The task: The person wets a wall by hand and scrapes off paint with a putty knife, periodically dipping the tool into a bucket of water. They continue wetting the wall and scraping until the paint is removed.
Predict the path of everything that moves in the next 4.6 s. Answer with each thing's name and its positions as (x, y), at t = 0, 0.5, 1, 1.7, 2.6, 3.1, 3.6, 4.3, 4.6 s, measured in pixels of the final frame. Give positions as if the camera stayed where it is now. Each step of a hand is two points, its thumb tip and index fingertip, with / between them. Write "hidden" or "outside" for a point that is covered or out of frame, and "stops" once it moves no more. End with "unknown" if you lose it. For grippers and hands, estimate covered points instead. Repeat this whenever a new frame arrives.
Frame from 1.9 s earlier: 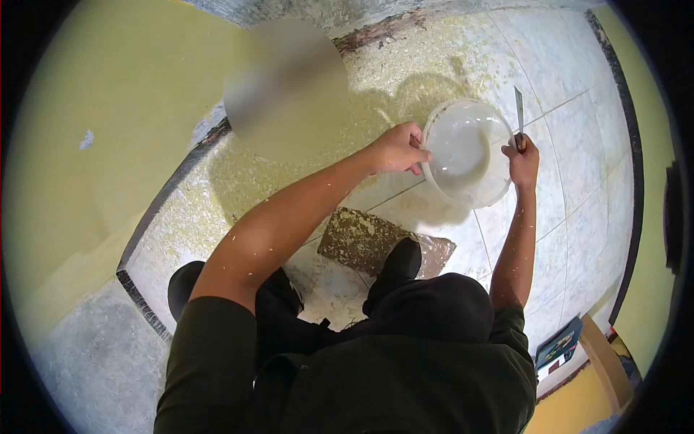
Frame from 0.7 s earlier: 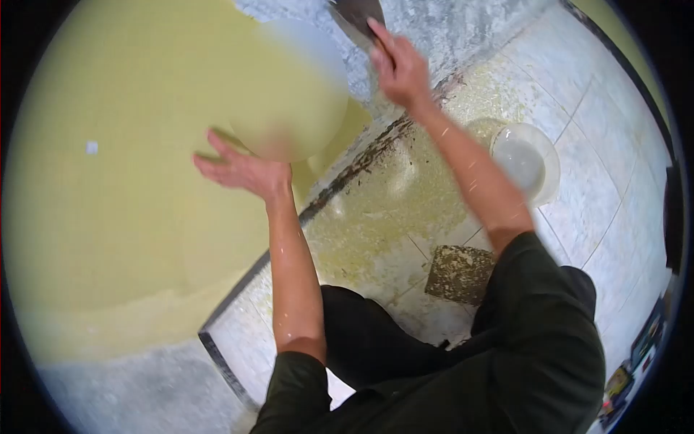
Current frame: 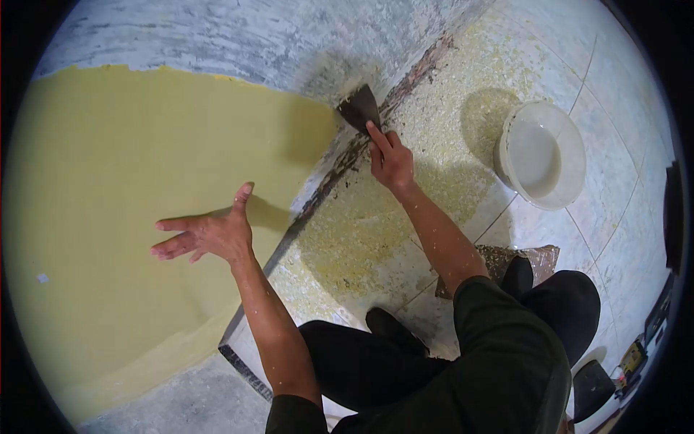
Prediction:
metal putty knife: (364, 117) (373, 123) (372, 123) (382, 127) (377, 124) (379, 129) (349, 113) (358, 113) (356, 110)
left hand: (249, 184)/(156, 223) (249, 185)/(156, 228) (244, 185)/(150, 227) (247, 186)/(154, 228) (246, 185)/(154, 229) (248, 186)/(155, 229) (247, 186)/(156, 231) (270, 173)/(181, 192) (327, 143)/(254, 139)
right hand: (375, 145)/(371, 123) (386, 151)/(379, 129) (387, 150)/(377, 129) (397, 139)/(400, 129) (389, 139)/(398, 148) (391, 146)/(400, 153) (362, 126)/(372, 129) (371, 132)/(379, 135) (370, 128)/(378, 129)

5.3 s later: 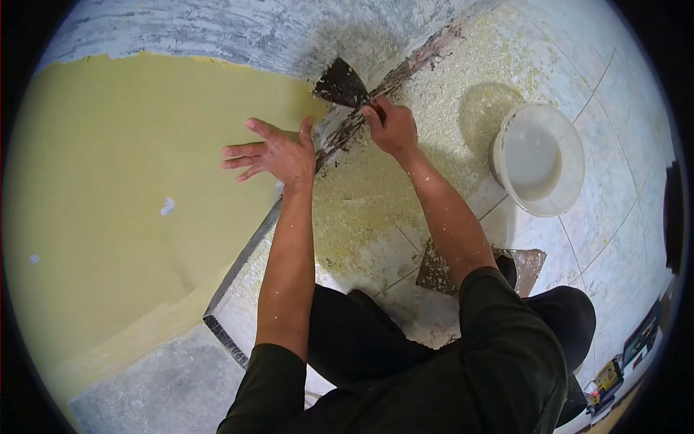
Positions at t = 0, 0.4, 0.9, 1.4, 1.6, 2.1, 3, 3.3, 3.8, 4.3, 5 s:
metal putty knife: (349, 91) (340, 84) (350, 93) (348, 89) (342, 87) (355, 91) (336, 80) (319, 76) (339, 84) (326, 81) (310, 77)
right hand: (368, 109)/(374, 111) (357, 108)/(365, 109) (363, 113)/(371, 115) (358, 108)/(367, 109) (357, 110)/(366, 110) (366, 108)/(374, 110) (351, 103)/(363, 105) (336, 100)/(349, 103) (351, 112)/(361, 113) (339, 108)/(351, 109) (325, 103)/(344, 106)

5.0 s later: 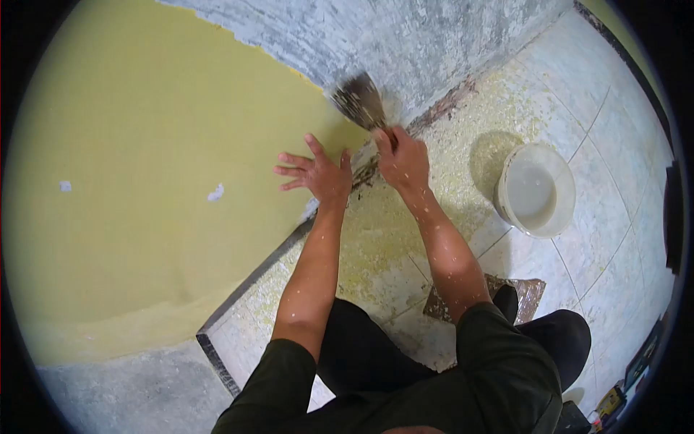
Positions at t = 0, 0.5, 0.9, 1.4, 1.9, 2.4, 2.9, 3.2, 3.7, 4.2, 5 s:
metal putty knife: (364, 109) (347, 89) (337, 84) (362, 105) (342, 88) (340, 83) (351, 95) (352, 97) (331, 80) (354, 95) (330, 74)
left hand: (347, 152)/(305, 133) (348, 160)/(306, 136) (348, 164)/(306, 136) (350, 170)/(307, 136) (315, 143)/(257, 119) (329, 141)/(253, 115) (327, 154)/(258, 117) stops
right hand: (374, 130)/(385, 136) (364, 119)/(373, 124) (352, 113)/(365, 114) (367, 125)/(377, 128) (362, 115)/(370, 121) (360, 110)/(366, 114) (366, 118)/(375, 126) (365, 120)/(373, 128) (352, 109)/(362, 118) (367, 114)/(373, 125) (346, 102)/(357, 107)

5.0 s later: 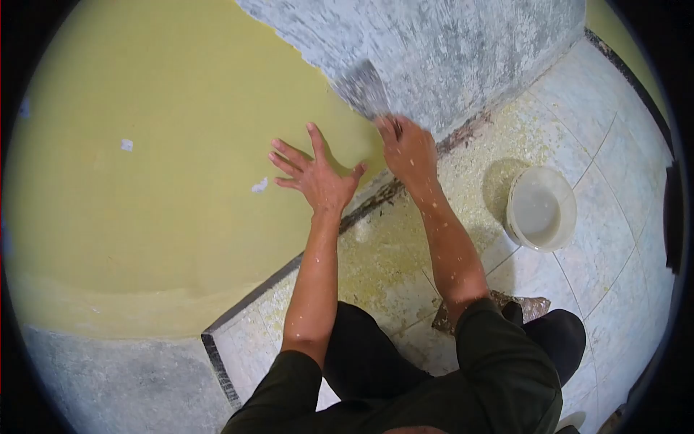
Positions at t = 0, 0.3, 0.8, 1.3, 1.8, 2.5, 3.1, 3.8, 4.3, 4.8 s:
metal putty knife: (370, 97) (371, 99) (367, 94) (362, 93) (368, 94) (433, 185) (406, 173) (413, 169) (403, 154) (415, 169)
right hand: (381, 120)/(388, 125) (385, 125)/(390, 128) (382, 120)/(391, 128) (379, 121)/(390, 130) (376, 113)/(383, 125) (427, 202)/(430, 202) (409, 186)/(407, 200) (417, 187)/(422, 195) (410, 172)/(417, 179) (418, 179)/(423, 188)

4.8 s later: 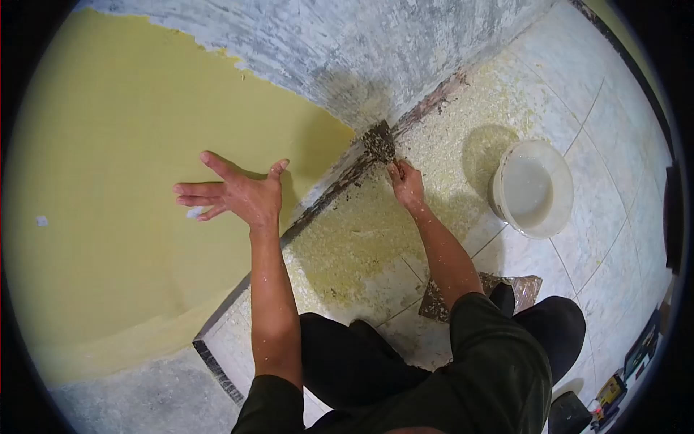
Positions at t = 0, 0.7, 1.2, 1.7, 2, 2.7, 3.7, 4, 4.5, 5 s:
metal putty knife: (382, 148) (377, 144) (373, 137) (375, 145) (374, 144) (366, 138) (375, 138) (372, 138) (372, 139) (367, 133)
right hand: (386, 160)/(393, 168) (384, 162)/(389, 171) (380, 157)/(388, 164) (384, 165)/(390, 169) (386, 165)/(392, 167) (378, 165)/(385, 171) (386, 159)/(392, 165) (383, 156)/(389, 161) (379, 154)/(384, 158) (377, 154)/(383, 158)

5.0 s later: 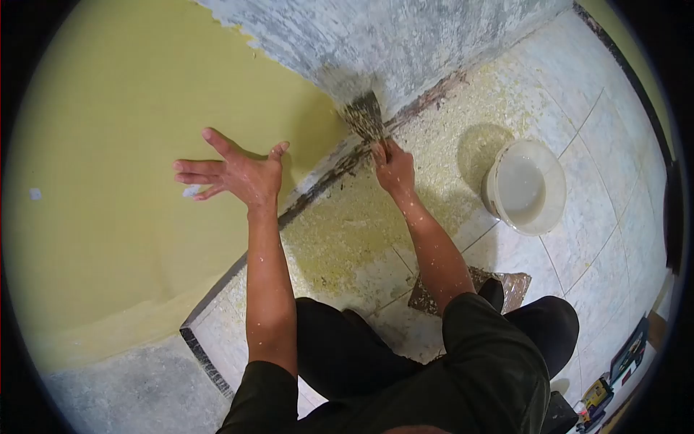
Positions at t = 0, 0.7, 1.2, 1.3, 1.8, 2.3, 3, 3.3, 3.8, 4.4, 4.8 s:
metal putty knife: (368, 123) (370, 129) (368, 125) (369, 124) (369, 120) (358, 111) (360, 114) (358, 112) (364, 117) (364, 117) (360, 111)

